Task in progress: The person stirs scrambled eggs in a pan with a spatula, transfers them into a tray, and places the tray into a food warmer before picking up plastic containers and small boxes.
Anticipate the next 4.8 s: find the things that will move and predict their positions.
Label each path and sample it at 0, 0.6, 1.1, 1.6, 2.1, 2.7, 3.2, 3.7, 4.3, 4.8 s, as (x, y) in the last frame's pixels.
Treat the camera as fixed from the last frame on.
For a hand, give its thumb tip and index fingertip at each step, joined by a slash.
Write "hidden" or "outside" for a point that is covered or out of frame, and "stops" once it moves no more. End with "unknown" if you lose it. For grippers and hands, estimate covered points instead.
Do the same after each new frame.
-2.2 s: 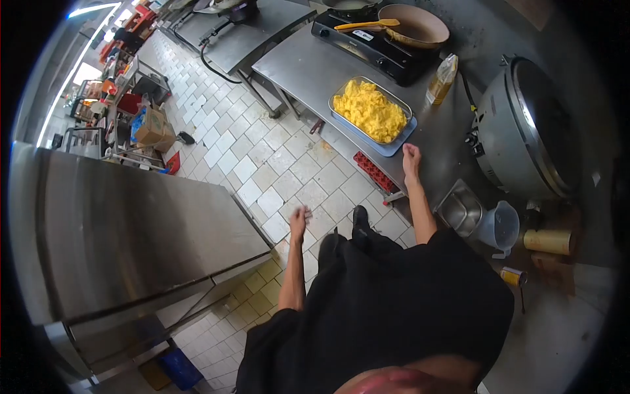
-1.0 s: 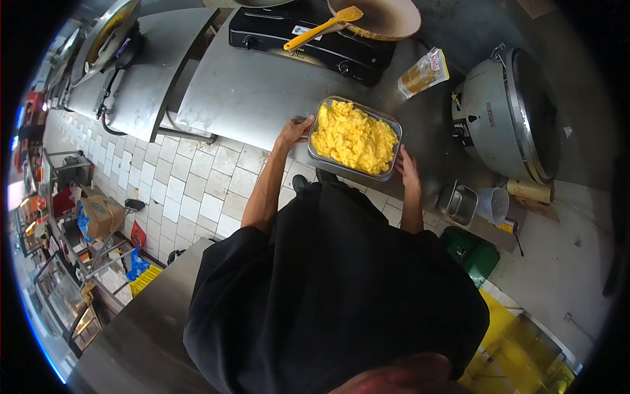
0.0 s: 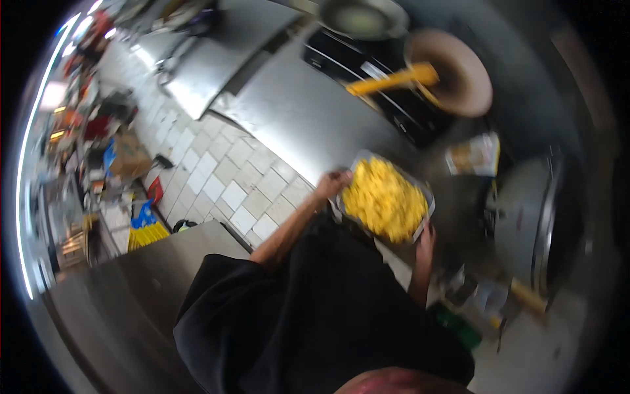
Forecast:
metal tray of scrambled eggs on a blue base: (384, 198) (272, 168) (161, 143) (107, 187) (100, 222) (102, 234) (100, 236) stops
dark mesh food cover with handle: hidden hidden (98, 251) (98, 251) (98, 251) (98, 251) (98, 251) (98, 254) (91, 256) (85, 257)
left hand: (350, 174)/(349, 178) (234, 166)/(243, 170) (142, 161)/(151, 165) (104, 212)/(109, 210) (102, 241)/(106, 238) (105, 249)/(109, 247) (105, 245)/(110, 242) (101, 241)/(104, 235) stops
right hand: (427, 220)/(422, 218) (334, 155)/(333, 155) (186, 111)/(189, 116) (106, 161)/(111, 162) (93, 205)/(97, 205) (95, 223)/(99, 223) (85, 252)/(84, 251) (88, 260)/(88, 258) (79, 264)/(79, 258) (72, 261)/(72, 257)

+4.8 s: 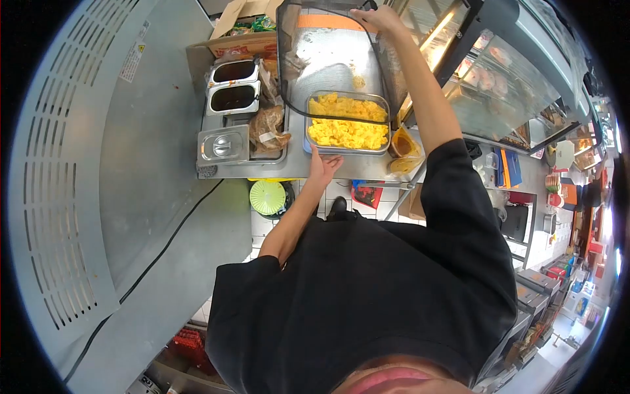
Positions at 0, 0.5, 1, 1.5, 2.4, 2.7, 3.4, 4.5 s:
metal tray of scrambled eggs on a blue base: (348, 123) (346, 89) (341, 87) stops
dark mesh food cover with handle: (337, 59) (346, 56) (340, 51) (344, 60) (342, 81) (343, 80) (341, 86) (341, 86)
clear plastic bag with orange sauce: (289, 67) (289, 67) (287, 65) (287, 73) (282, 61) (274, 49) (207, 140) (224, 332)
left hand: (311, 144)/(326, 151) (321, 120)/(327, 123) (275, 57)/(267, 57) (298, 56)/(288, 53) (277, 41)/(278, 40) (277, 30)/(278, 30) (194, 139)/(201, 120) (201, 350)/(201, 345)
right hand: (352, 12)/(372, 13) (368, 18)/(386, 31) (369, 20)/(384, 28) (365, 28)/(377, 32) (327, 66)/(340, 63) (331, 63)/(349, 51) (301, 169)/(300, 160) (274, 281)/(278, 280)

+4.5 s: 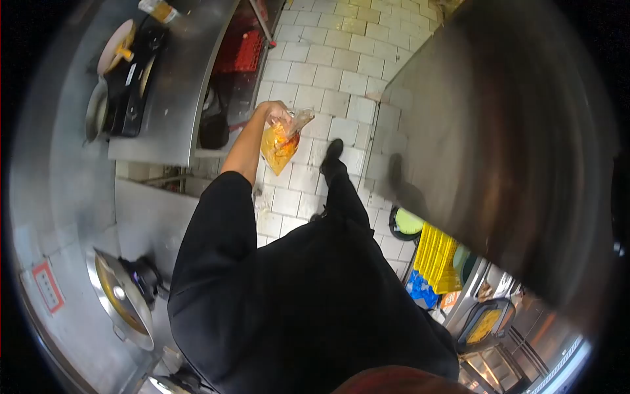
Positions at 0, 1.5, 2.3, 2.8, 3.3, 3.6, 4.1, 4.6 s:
clear plastic bag with orange sauce: (282, 140) outside outside hidden hidden hidden hidden hidden
left hand: (289, 126)/(290, 121) outside outside outside outside (366, 17)/(358, 17) (344, 108)/(346, 112) (369, 159)/(365, 156)
right hand: (371, 250)/(370, 253) outside outside outside outside (308, 8)/(305, 9) (304, 42)/(305, 39) (263, 227)/(263, 222)

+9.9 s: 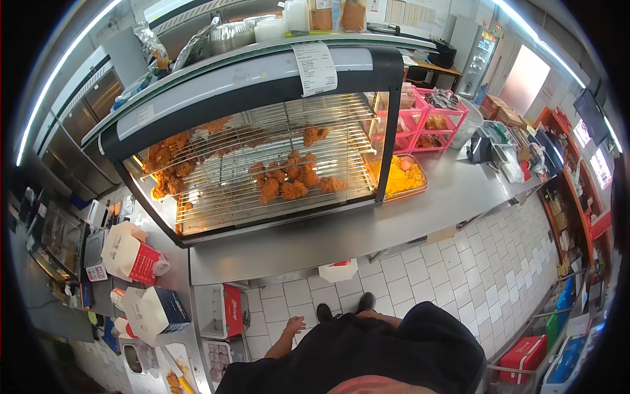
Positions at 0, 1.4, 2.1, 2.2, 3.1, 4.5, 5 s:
small clear plastic cup: (296, 8) (296, 8) (285, 9) (284, 10) outside (235, 258) (254, 260)
left hand: (304, 316)/(303, 318) (282, 161)/(295, 166) (300, 19)/(297, 1) (299, 19)/(297, 3) (290, 5)/outside (250, 267)/(230, 249) (271, 264)/(249, 254)
right hand: (352, 322)/(353, 319) (379, 296)/(380, 298) (393, 253)/(393, 257) (391, 250)/(390, 254) (383, 257)/(382, 262) (268, 34)/(266, 22) (267, 30)/(262, 16)

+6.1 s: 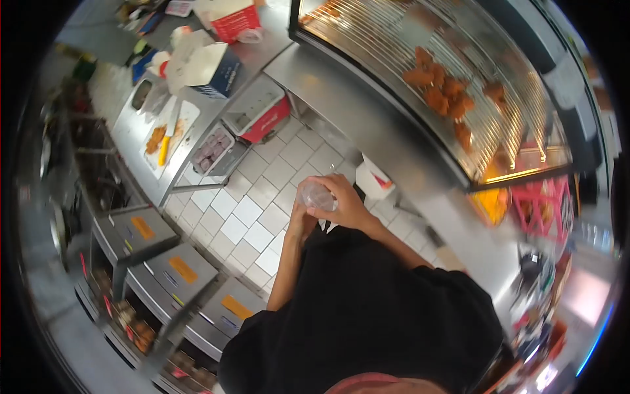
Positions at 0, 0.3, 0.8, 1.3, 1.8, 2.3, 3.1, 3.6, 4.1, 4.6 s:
small clear plastic cup: (317, 195) (303, 211) (367, 254) (419, 332) (422, 300) (427, 285) (424, 289) stops
small blue paper box: hidden hidden hidden hidden hidden hidden hidden hidden (477, 234) (479, 250)
open brown cardboard box: hidden hidden (452, 258) (452, 258) (452, 258) (452, 252) (460, 241) (464, 233) stops
left hand: (310, 201)/(313, 180) (289, 211)/(307, 199) (362, 238)/(374, 240) (423, 320)/(421, 321) (421, 297)/(425, 293) (430, 287)/(428, 278) (429, 291)/(424, 284) stops
right hand: (313, 212)/(314, 179) (293, 224)/(303, 195) (361, 270)/(380, 246) (420, 341)/(435, 331) (427, 303)/(428, 298) (444, 266)/(451, 260) (460, 229)/(459, 226) (475, 236)/(476, 233) (472, 239)/(477, 236) (477, 254)/(483, 254)

